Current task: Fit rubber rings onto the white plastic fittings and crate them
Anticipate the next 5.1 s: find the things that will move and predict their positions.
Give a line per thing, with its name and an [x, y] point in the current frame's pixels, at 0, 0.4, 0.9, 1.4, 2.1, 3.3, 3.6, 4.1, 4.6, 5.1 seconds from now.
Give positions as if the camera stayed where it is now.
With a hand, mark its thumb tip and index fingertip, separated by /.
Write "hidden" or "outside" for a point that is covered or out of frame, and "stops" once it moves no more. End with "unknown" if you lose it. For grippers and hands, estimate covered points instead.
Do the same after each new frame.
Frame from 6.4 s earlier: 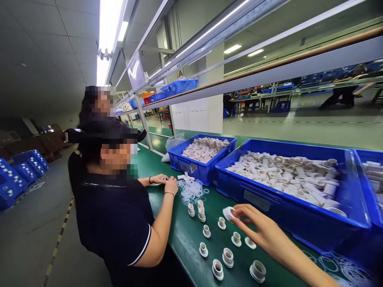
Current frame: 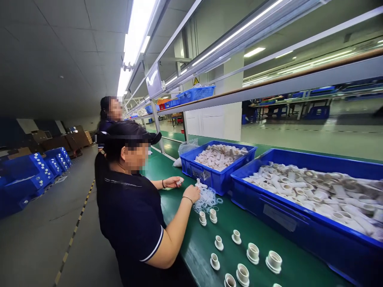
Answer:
white plastic fitting: [213, 215] [213, 215] [216, 212] [321, 285] outside stops
white plastic fitting: [274, 261] [274, 261] [274, 261] [274, 261] [274, 261] [274, 261] [274, 261] [272, 258] outside outside
white plastic collar: hidden [231, 217] [216, 214] outside outside stops
white plastic collar: hidden hidden hidden hidden hidden outside outside [272, 260] outside outside

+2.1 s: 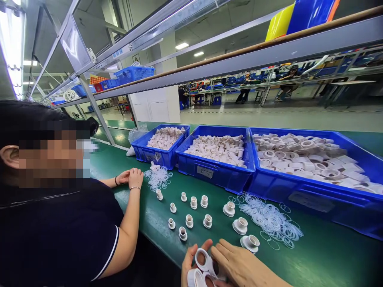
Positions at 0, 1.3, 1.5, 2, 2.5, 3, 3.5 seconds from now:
white plastic fitting: [204, 201] [204, 201] [204, 201] [204, 200] [223, 221] [223, 214] [223, 214]
white plastic collar: [203, 259] [228, 232] stops
white plastic collar: hidden [204, 255] [215, 218] [204, 201] [223, 223] [222, 219] [222, 219]
white plastic collar: hidden hidden [204, 264] [203, 267] [201, 258] [199, 245] [189, 220]
white plastic collar: hidden hidden outside [208, 286] [207, 284] [203, 283] [199, 283]
left hand: [197, 247]/[215, 244] [199, 251]/[206, 243] [198, 246]/[212, 248] [197, 249]/[210, 248] [193, 240]/[208, 240] [187, 240]/[205, 240] [185, 245]/[202, 244]
right hand: [214, 276]/[213, 266] [203, 284]/[190, 271] [213, 224]/[210, 218] [204, 203]/[205, 204] [213, 222]/[219, 225] [202, 249]/[192, 243] [191, 224]/[193, 225]

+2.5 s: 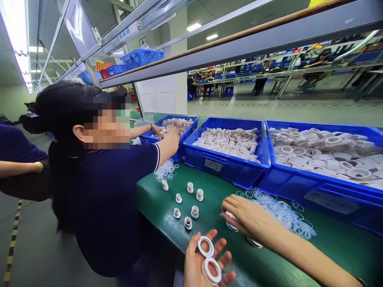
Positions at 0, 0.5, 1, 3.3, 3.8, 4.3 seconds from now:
white plastic fitting: [195, 212] [195, 212] [196, 210] [219, 223] stops
white plastic collar: [206, 246] [205, 235] [195, 211] hidden [217, 226] [217, 226]
white plastic collar: [212, 270] [208, 269] [203, 269] [220, 215] stops
left hand: [199, 230]/[215, 231] [193, 229]/[211, 231] [190, 233]/[208, 234] [216, 212]/[217, 207] unknown
right hand: [221, 215]/[227, 218] [208, 239]/[199, 233] [198, 214]/[199, 215] [297, 165]/[298, 160] [290, 163]/[287, 161] unknown

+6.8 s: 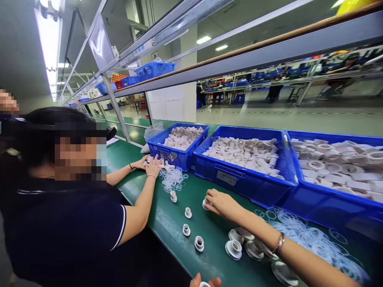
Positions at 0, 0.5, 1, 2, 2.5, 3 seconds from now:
white plastic fitting: [207, 203] [238, 216] [238, 216] [238, 216] [238, 216] hidden
white plastic fitting: [199, 243] [199, 243] [199, 243] [212, 227] [222, 230] hidden
white plastic collar: [207, 205] [236, 220] [236, 223] hidden hidden hidden
white plastic collar: [205, 285] [210, 274] [225, 281] [211, 228] [221, 234] hidden
white plastic collar: hidden outside outside outside [202, 278] [201, 270]
left hand: [158, 163]/[156, 153] [204, 247]/[220, 260] [212, 261]/outside [192, 251]/[209, 265] [192, 241]/[207, 248] [190, 238]/[203, 244]
right hand: [207, 205]/[209, 205] [235, 217]/[237, 217] outside/[225, 282] [212, 236]/[215, 234] [224, 232]/[219, 228] [210, 245]/[205, 238]

